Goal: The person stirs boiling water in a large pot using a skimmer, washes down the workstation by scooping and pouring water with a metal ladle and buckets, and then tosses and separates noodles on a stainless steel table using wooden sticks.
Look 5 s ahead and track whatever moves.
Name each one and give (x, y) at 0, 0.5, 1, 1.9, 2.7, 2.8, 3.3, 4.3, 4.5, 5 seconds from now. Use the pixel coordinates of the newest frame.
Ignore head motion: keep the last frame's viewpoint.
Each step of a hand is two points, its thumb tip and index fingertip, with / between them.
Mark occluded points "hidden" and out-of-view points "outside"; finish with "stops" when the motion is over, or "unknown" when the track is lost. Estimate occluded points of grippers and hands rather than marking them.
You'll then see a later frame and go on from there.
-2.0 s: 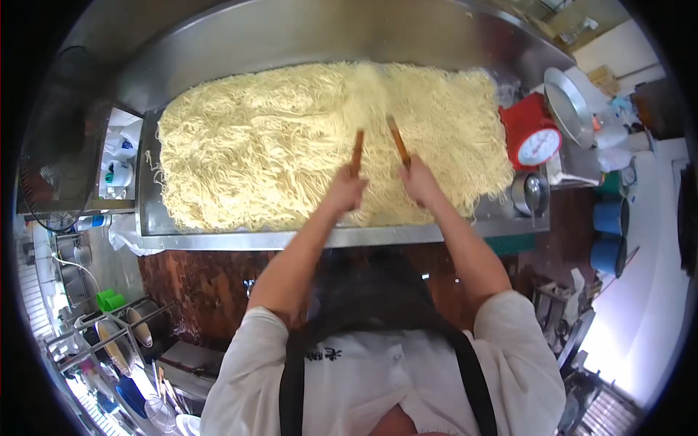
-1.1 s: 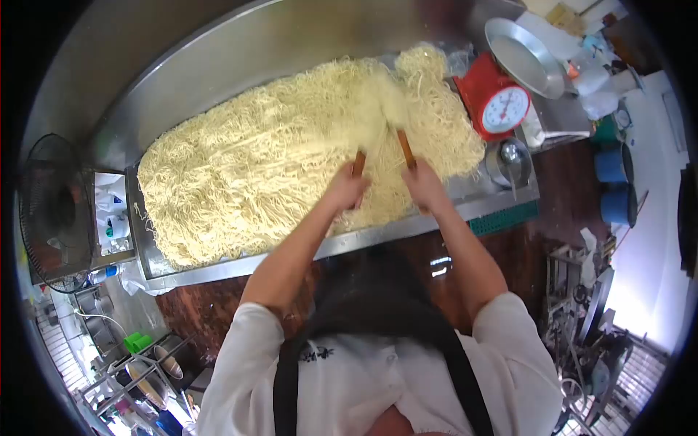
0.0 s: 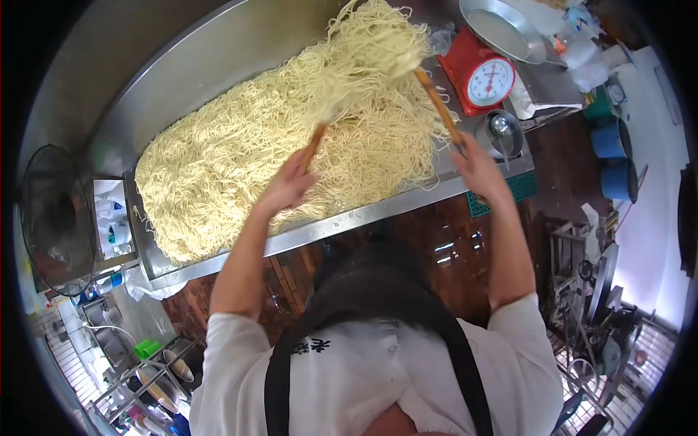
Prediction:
dark brown wooden stick: (312, 149) (342, 178) (310, 205) (267, 195) (254, 190) (242, 173) (205, 209) (223, 239) (227, 235) (188, 273)
light brown wooden stick: (442, 112) (414, 146) (374, 168) (499, 154) (306, 149) (309, 126) (287, 149) (293, 193) (288, 200) (367, 208)
pile of yellow noodles: (297, 142) (281, 158) (271, 165) (263, 165) (275, 149) (265, 150) (242, 167) (250, 171) (248, 168) (238, 187)
left hand: (317, 176)/(309, 151) (342, 210)/(338, 188) (303, 240)/(300, 216) (253, 235)/(259, 211) (264, 205)/(257, 188) (251, 195)/(242, 176) (205, 243)/(204, 224) (224, 263)/(218, 244) (238, 260)/(230, 241) (187, 331)/(182, 309)
right hand: (454, 155)/(460, 142) (423, 187)/(427, 171) (385, 210)/(391, 199) (547, 273)/(557, 251) (314, 163)/(320, 157) (314, 150)/(323, 145) (296, 167)/(304, 161) (310, 220)/(316, 210) (294, 224)/(302, 214) (422, 259)/(422, 240)

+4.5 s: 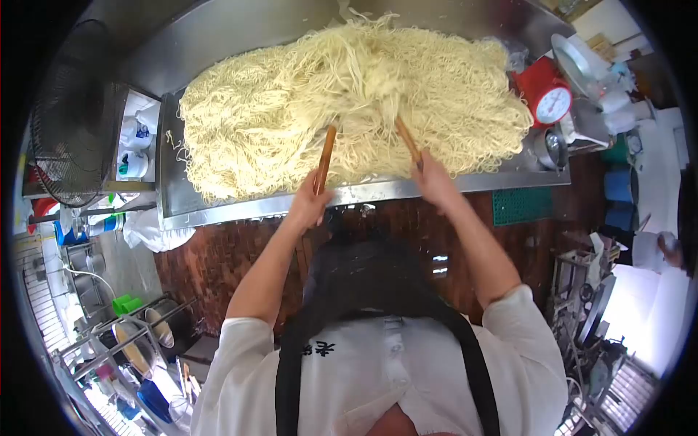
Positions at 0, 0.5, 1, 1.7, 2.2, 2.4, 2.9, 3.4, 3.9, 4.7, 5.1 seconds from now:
dark brown wooden stick: (324, 163) (264, 195) (331, 185) (409, 154) (202, 141) (246, 125) (241, 133) (174, 166) (214, 176) (217, 178) (226, 178)
light brown wooden stick: (409, 143) (495, 163) (435, 157) (486, 174) (449, 108) (377, 80) (325, 106) (402, 110) (287, 143) (297, 147) (282, 176)
pile of yellow noodles: (351, 107) (363, 112) (361, 105) (354, 107) (290, 106) (267, 105) (305, 100) (277, 95) (260, 107) (271, 110) (282, 116)
left hand: (333, 193)/(322, 172) (241, 272)/(238, 241) (343, 216)/(334, 197) (391, 179)/(398, 161) (174, 191)/(183, 168) (214, 167)/(227, 145) (231, 164)/(233, 147) (143, 228)/(149, 204) (214, 192)/(216, 176) (215, 202)/(215, 187) (237, 196)/(234, 189)
right hand: (412, 166)/(417, 160) (535, 212)/(533, 198) (438, 191)/(442, 182) (486, 210)/(490, 205) (507, 234)/(520, 205) (435, 144)/(445, 128) (331, 123)/(337, 118) (458, 160)/(462, 152) (285, 159)/(292, 154) (306, 168)/(313, 159) (279, 191)/(287, 179)

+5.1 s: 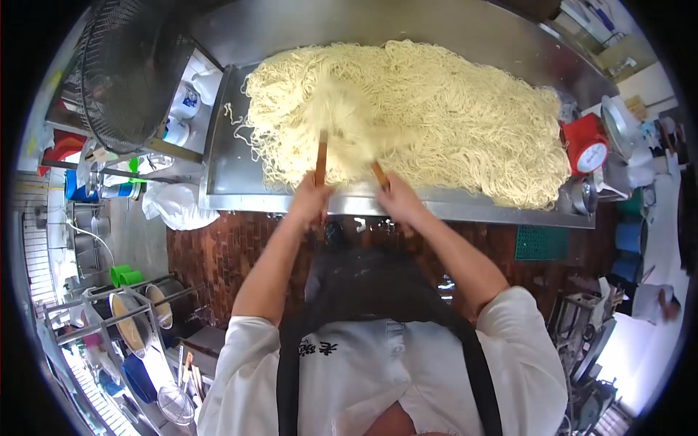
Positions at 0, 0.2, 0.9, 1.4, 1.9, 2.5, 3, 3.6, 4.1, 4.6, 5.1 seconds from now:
dark brown wooden stick: (321, 166) (318, 146) (276, 164) (196, 212) (290, 131) (292, 132) (217, 160) (247, 119) (257, 113) (283, 120) (250, 122)
light brown wooden stick: (382, 178) (458, 147) (328, 139) (345, 155) (368, 135) (365, 117) (437, 100) (293, 101) (347, 82) (346, 102) (320, 90)
pile of yellow noodles: (401, 120) (406, 116) (347, 107) (275, 106) (338, 98) (374, 100) (346, 98) (331, 101) (332, 91) (356, 106) (349, 96)
left hand: (331, 187)/(325, 179) (326, 178)/(320, 161) (277, 186)/(280, 170) (180, 253)/(188, 239) (259, 168)/(268, 150) (297, 150)/(291, 128) (192, 211)/(195, 189) (250, 136)/(251, 124) (249, 143)/(253, 125) (278, 155)/(279, 140) (249, 160)/(247, 143)
right hand: (377, 192)/(384, 181) (457, 170)/(458, 157) (333, 162)/(339, 148) (400, 200)/(404, 182) (428, 167)/(428, 154) (373, 133)/(377, 129) (499, 143)/(500, 136) (294, 116)/(299, 113) (344, 103)/(347, 92) (347, 129)/(352, 128) (328, 123)/(334, 118)

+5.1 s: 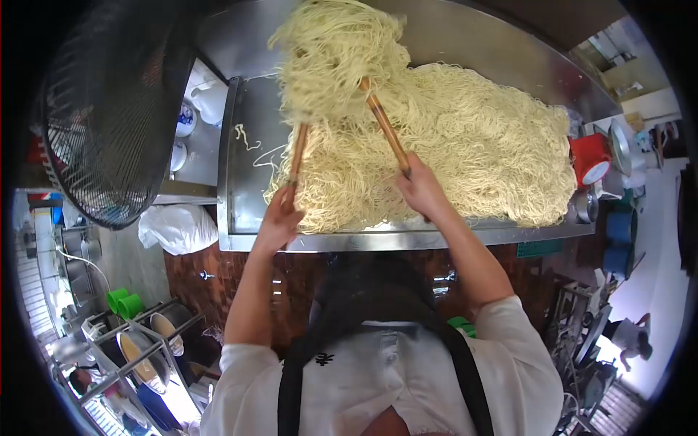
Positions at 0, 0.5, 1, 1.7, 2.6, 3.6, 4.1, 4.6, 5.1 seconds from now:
dark brown wooden stick: (296, 163) (344, 168) (326, 178) (309, 184) (311, 161) (314, 190) (233, 188) (257, 201) (354, 193)
light brown wooden stick: (388, 133) (426, 152) (469, 162) (370, 157) (389, 141) (369, 176) (384, 157) (357, 221) (441, 181)
pile of yellow noodles: (420, 142) (428, 139) (414, 136) (399, 136) (404, 138) (402, 148) (371, 166) (396, 169) (462, 162)
left hand: (303, 212)/(292, 187) (349, 195)/(341, 172) (321, 217)/(319, 187) (317, 211)/(308, 189) (320, 182)/(314, 165) (318, 216)/(317, 201) (247, 231)/(243, 206) (240, 267)/(233, 239) (340, 226)/(340, 195)
right hand: (400, 174)/(407, 168) (425, 167)/(426, 164) (469, 190)/(471, 175) (374, 180)/(378, 174) (392, 160)/(394, 157) (374, 194)/(377, 187) (386, 185)/(394, 180) (382, 247)/(383, 236) (438, 206)/(442, 186)

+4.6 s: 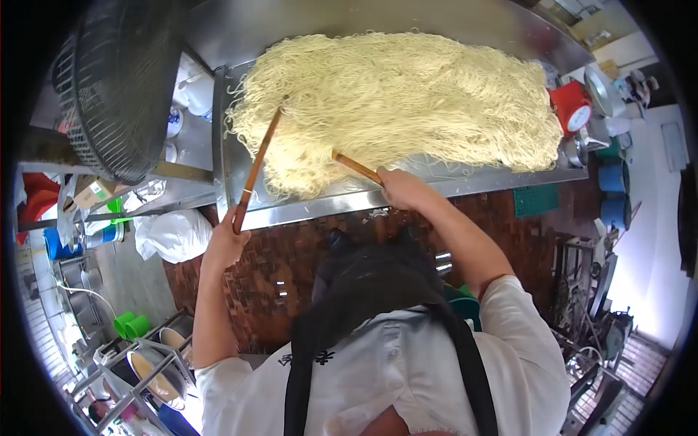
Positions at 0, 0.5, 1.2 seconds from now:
dark brown wooden stick: (257, 163) (352, 150) hidden
light brown wooden stick: (360, 169) (433, 127) (504, 179)
pile of yellow noodles: (393, 104) (452, 106) (541, 144)
left hand: (247, 234)/(236, 207) (342, 183)/(338, 153) (519, 212)/(523, 201)
right hand: (389, 191)/(388, 182) (434, 151)/(435, 133) (495, 324)/(494, 325)

